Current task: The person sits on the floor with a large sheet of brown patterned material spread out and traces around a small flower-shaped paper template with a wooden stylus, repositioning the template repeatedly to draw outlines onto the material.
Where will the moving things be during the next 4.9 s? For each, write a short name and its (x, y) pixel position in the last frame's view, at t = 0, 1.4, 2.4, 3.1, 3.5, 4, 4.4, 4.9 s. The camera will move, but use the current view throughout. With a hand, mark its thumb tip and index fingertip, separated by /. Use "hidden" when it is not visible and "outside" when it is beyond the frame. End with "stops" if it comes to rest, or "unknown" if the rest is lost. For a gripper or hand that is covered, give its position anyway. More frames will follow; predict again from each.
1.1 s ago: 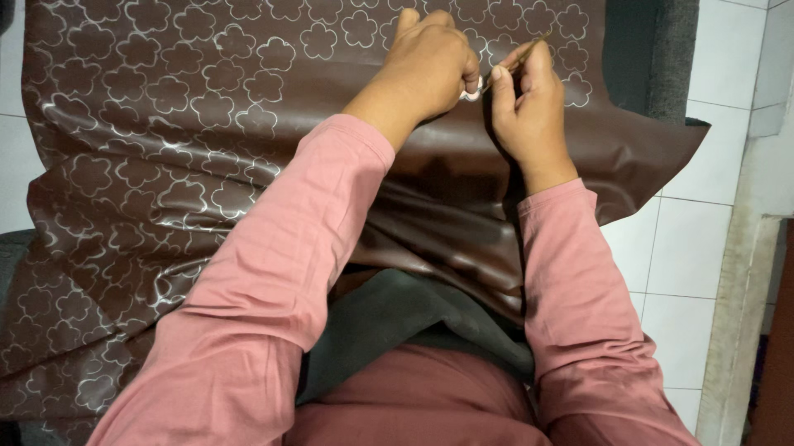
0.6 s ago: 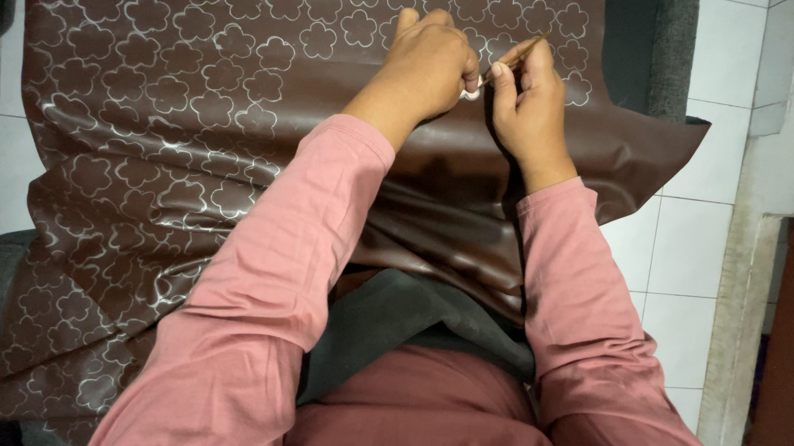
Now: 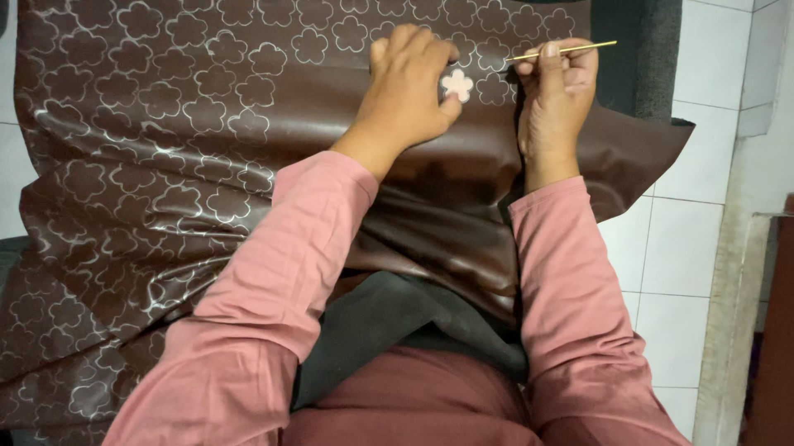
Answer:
small flower-shaped paper template: (457, 85) (424, 77) stops
thin wooden stylus: (561, 51) (563, 46) (565, 48) (692, 85) (647, 64) stops
left hand: (453, 98)/(452, 60) (421, 90)/(410, 65) (428, 106)/(428, 80) (433, 124)/(425, 89) (433, 124)/(425, 90) (435, 121)/(429, 89) (416, 96)/(425, 84) (423, 89)/(424, 81)
right hand: (550, 46)/(558, 47) (553, 38)/(561, 41) (562, 40)/(565, 42) (700, 77)/(695, 79) (650, 52)/(648, 56) (644, 56)/(644, 59) stops

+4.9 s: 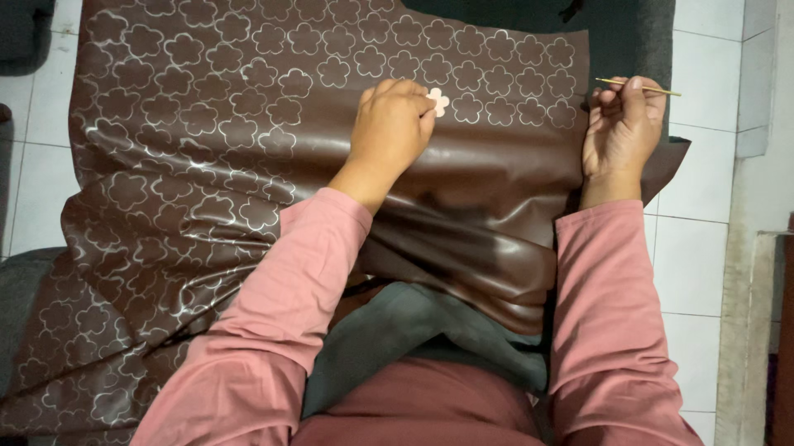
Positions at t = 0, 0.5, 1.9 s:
thin wooden stylus: (638, 87) (638, 86) (482, 96)
right hand: (638, 78)/(639, 81) (638, 78)/(639, 82) (467, 96)/(474, 92)

